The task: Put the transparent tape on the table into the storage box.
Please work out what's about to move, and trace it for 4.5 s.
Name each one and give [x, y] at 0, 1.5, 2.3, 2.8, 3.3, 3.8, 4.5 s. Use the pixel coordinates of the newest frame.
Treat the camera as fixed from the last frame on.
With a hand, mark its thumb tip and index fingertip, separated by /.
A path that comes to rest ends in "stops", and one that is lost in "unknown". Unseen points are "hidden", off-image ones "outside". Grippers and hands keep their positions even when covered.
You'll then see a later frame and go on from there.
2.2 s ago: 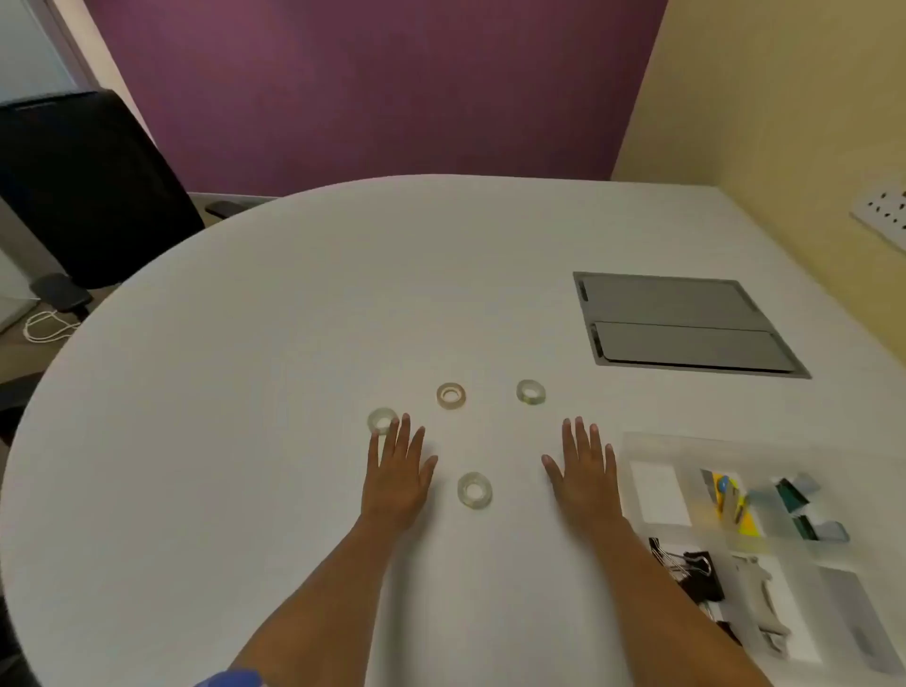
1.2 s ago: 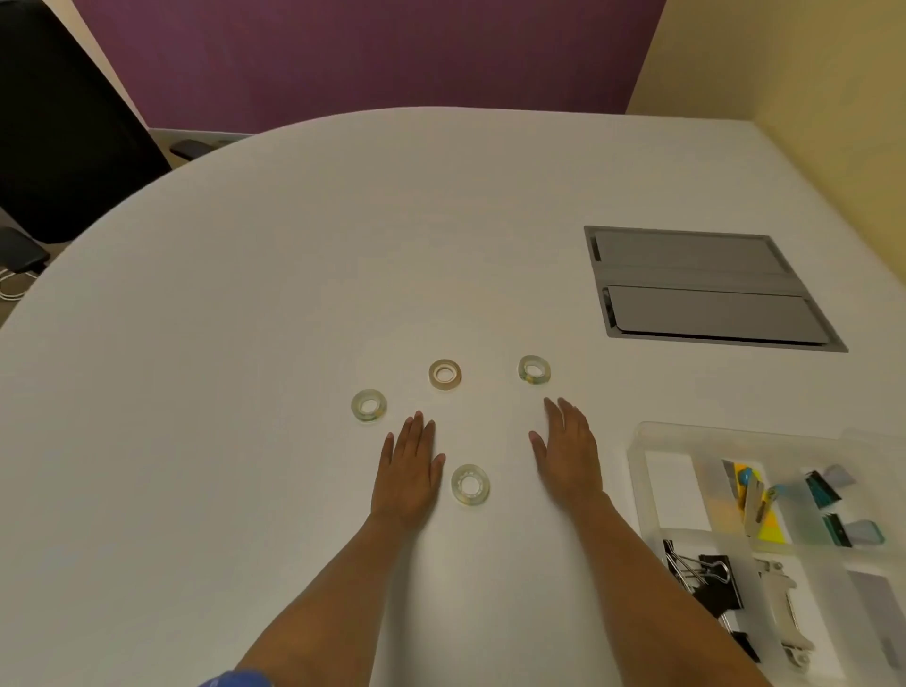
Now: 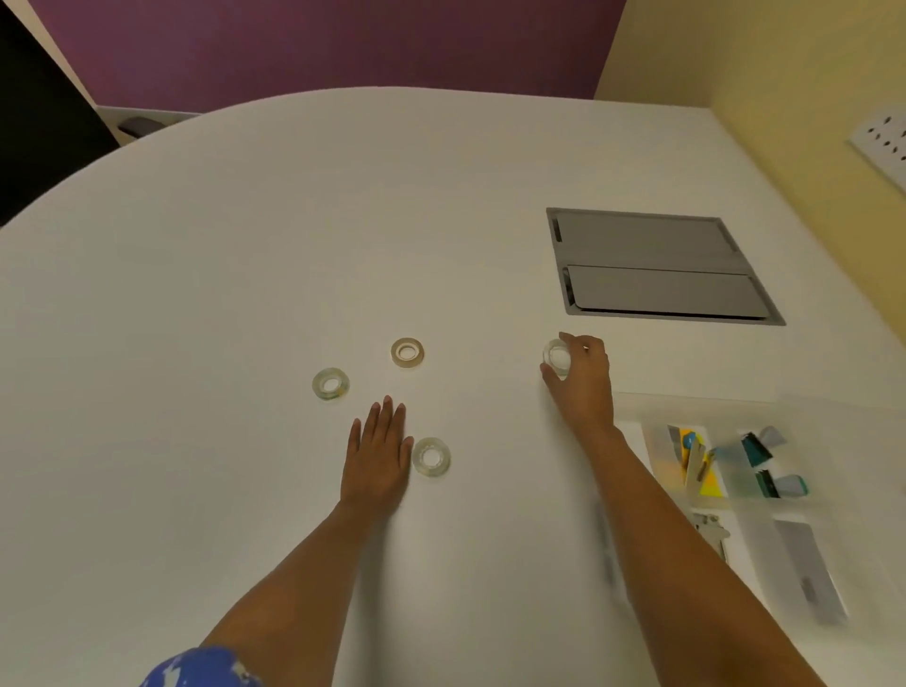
clear tape roll: [558, 356] [606, 434] stops
clear tape roll with green core: [432, 456] [432, 456] [438, 453] [616, 416] [621, 433] stops
left hand: [404, 436]/[396, 401] [401, 464]/[395, 425] stops
right hand: [545, 364]/[565, 334] [467, 433]/[470, 400] [435, 464]/[436, 417] [601, 433]/[620, 392] [613, 449]/[631, 413] [615, 445]/[628, 418] [581, 390]/[590, 369]

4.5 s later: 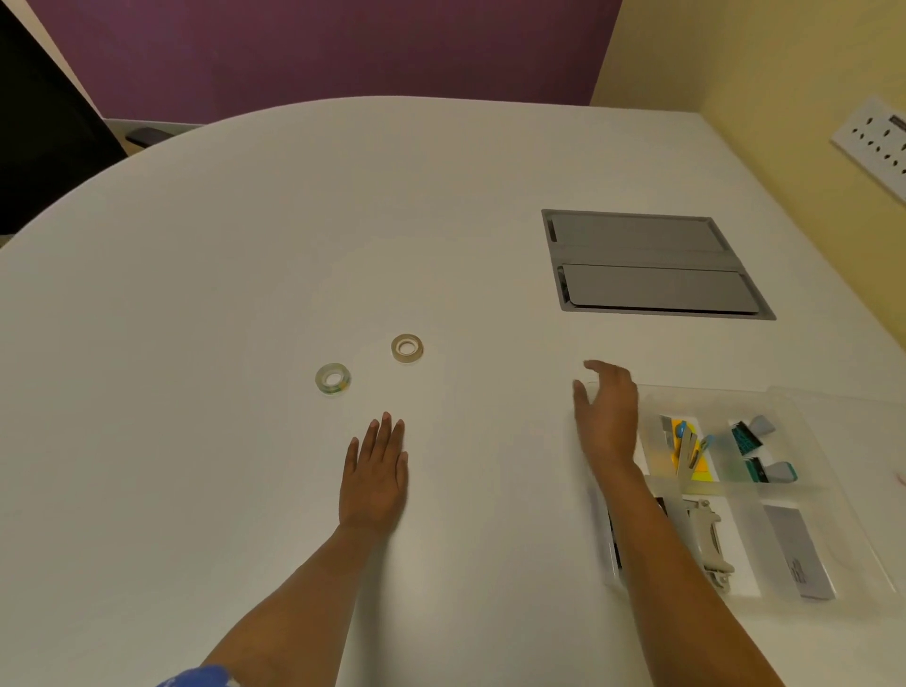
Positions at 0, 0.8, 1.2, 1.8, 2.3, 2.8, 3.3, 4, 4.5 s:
clear tape roll with tan core: [406, 347] [402, 345] [407, 343] [528, 377] [617, 443] [606, 445] [606, 453] stops
left hand: [398, 452]/[393, 415] [399, 416]/[393, 382] [398, 415]/[394, 382] [406, 454]/[397, 418] [426, 479]/[411, 442] [428, 479]/[411, 443] [423, 473]/[410, 436] [411, 442]/[406, 404] [407, 439]/[396, 399]
right hand: [574, 379]/[582, 359] [391, 355]/[403, 321] [405, 351]/[409, 323] [525, 387]/[537, 354] [605, 460]/[614, 427] [595, 462]/[602, 419] [523, 395]/[519, 375] [340, 390]/[352, 349] [332, 383]/[325, 358]

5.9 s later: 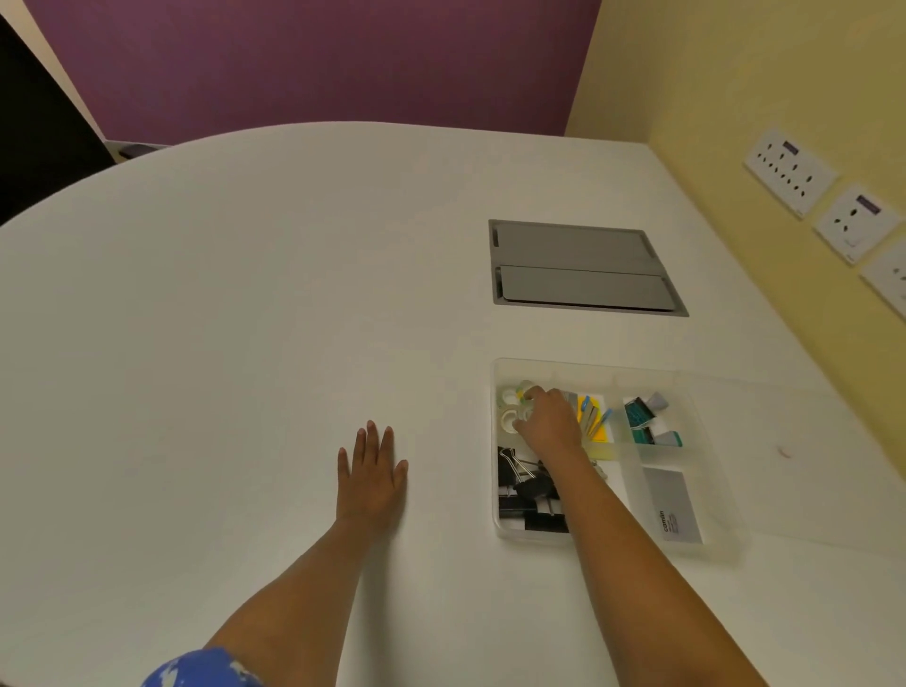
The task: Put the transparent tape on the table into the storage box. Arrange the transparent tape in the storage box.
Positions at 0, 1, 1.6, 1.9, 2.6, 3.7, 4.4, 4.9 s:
clear tape roll with green core: [525, 411] [534, 410] [540, 423] [533, 420] [532, 419] hidden hidden hidden
left hand: [397, 457]/[382, 424] [420, 448]/[410, 417] [488, 396]/[489, 381] [509, 396]/[509, 383] [511, 404]/[508, 397] [507, 393]/[510, 388] [503, 392]/[502, 382] [508, 390]/[506, 381]
right hand: [522, 420]/[528, 396] [539, 401]/[538, 385] [559, 402]/[559, 390] [555, 402]/[545, 393] [538, 413]/[533, 401] [518, 403]/[529, 399] [521, 390]/[533, 381] [535, 389]/[541, 388]

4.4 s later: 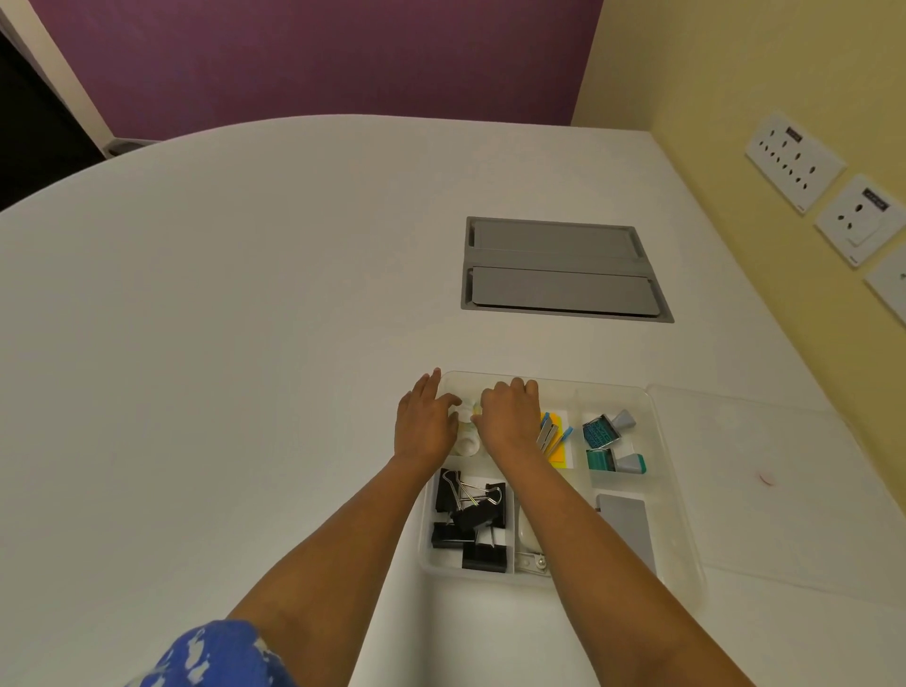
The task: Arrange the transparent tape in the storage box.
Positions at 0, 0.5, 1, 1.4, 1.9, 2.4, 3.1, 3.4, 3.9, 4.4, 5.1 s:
left hand: [453, 408]/[456, 396] [458, 406]/[460, 396] [476, 418]/[470, 415] [474, 418]/[469, 419] [478, 416]/[473, 416] [473, 430]/[470, 408] [472, 422]/[463, 409] [473, 421]/[459, 418] stops
right hand: [474, 406]/[490, 395] [487, 405]/[497, 403] [497, 405]/[497, 398] [498, 412]/[498, 407] [482, 420]/[493, 416] [503, 412]/[499, 405] [494, 410]/[480, 388] [490, 409]/[480, 392] [495, 403]/[477, 383] [495, 427]/[489, 416] [490, 424]/[487, 406]

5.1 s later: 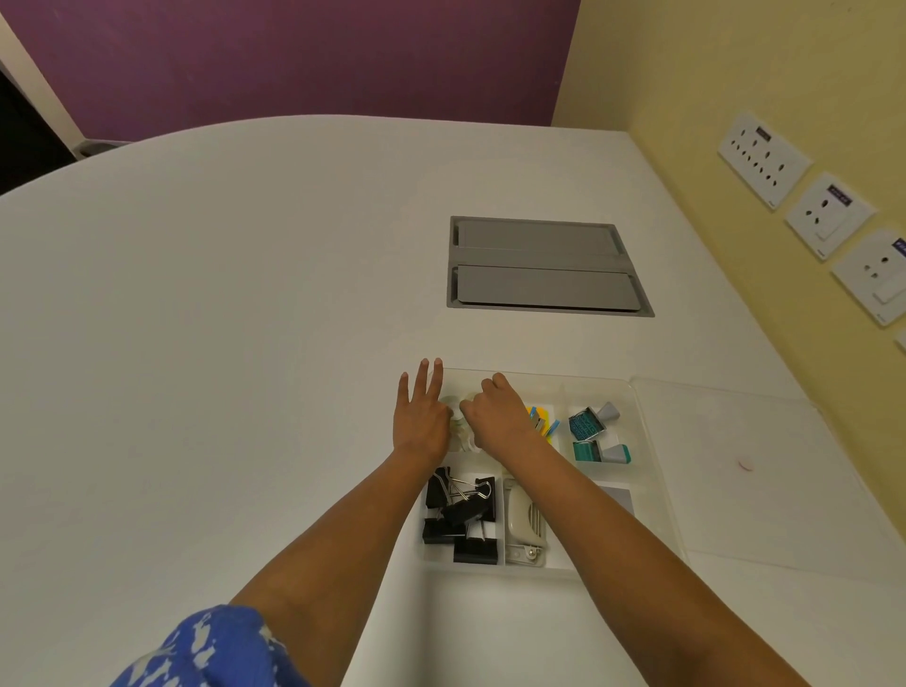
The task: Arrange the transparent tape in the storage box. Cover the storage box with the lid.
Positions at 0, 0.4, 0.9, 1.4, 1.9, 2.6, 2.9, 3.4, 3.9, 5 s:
clear plastic lid with red dot: [746, 467] [746, 467] [746, 467] [746, 467] [746, 467] [746, 467] [746, 467] [746, 467] [744, 471] [843, 339]
left hand: [455, 415]/[446, 412] [455, 416]/[447, 414] [457, 416]/[445, 415] [458, 417]/[443, 418] [450, 405]/[446, 382] [486, 419]/[484, 398] [576, 411]/[567, 392] [730, 460]/[715, 431] [712, 497]/[677, 456] [827, 264]/[797, 272]
right hand: [478, 420]/[475, 402] [477, 421]/[476, 405] [471, 415]/[460, 413] [466, 423]/[460, 427] [498, 401]/[496, 377] [561, 421]/[563, 394] [655, 425]/[656, 400] [816, 493]/[831, 467] [859, 506]/[869, 487] [866, 334]/[857, 299]

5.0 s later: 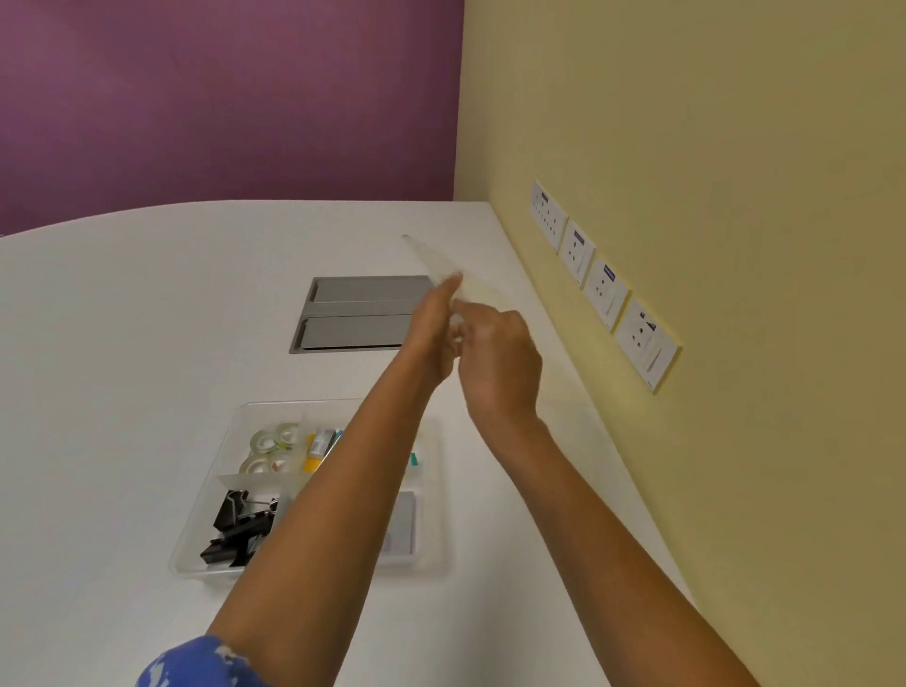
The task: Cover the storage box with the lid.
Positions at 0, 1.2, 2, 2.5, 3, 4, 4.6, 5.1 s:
clear plastic lid with red dot: [488, 333] [328, 477] [339, 486] [343, 487] [342, 487] [328, 475] [327, 477] [335, 478]
left hand: [449, 278]/[462, 288] [217, 430]/[221, 439] [238, 405]/[242, 413] [248, 405]/[241, 425] [244, 407]/[245, 425] [254, 473]/[251, 446] [256, 477]/[253, 446] [286, 440]/[269, 408]
right hand: [451, 322]/[453, 299] [422, 442]/[434, 432] [429, 402]/[433, 411] [427, 395]/[436, 420] [427, 395]/[430, 416] [388, 463]/[406, 438] [387, 466]/[404, 441] [378, 433]/[400, 401]

